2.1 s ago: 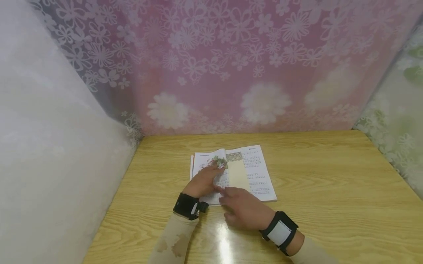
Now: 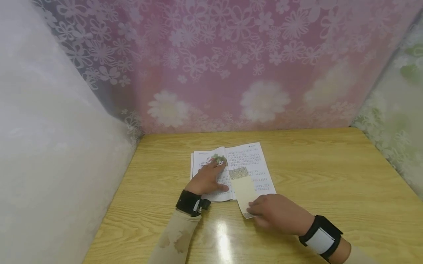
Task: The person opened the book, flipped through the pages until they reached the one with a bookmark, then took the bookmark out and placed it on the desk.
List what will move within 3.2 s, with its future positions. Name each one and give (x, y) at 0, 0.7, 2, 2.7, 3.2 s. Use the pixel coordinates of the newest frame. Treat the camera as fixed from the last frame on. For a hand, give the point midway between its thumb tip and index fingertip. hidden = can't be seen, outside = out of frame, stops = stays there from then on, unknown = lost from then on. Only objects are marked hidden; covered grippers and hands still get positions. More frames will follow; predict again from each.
green-covered storybook: (232, 172) (232, 172) (230, 172) (245, 170) hidden
cream bookmark with patterned ends: (245, 191) hidden (289, 168) stops
left hand: (230, 174) (229, 175) (204, 170) (228, 154) unknown
right hand: (253, 215) (315, 167) (254, 191) (262, 191) unknown

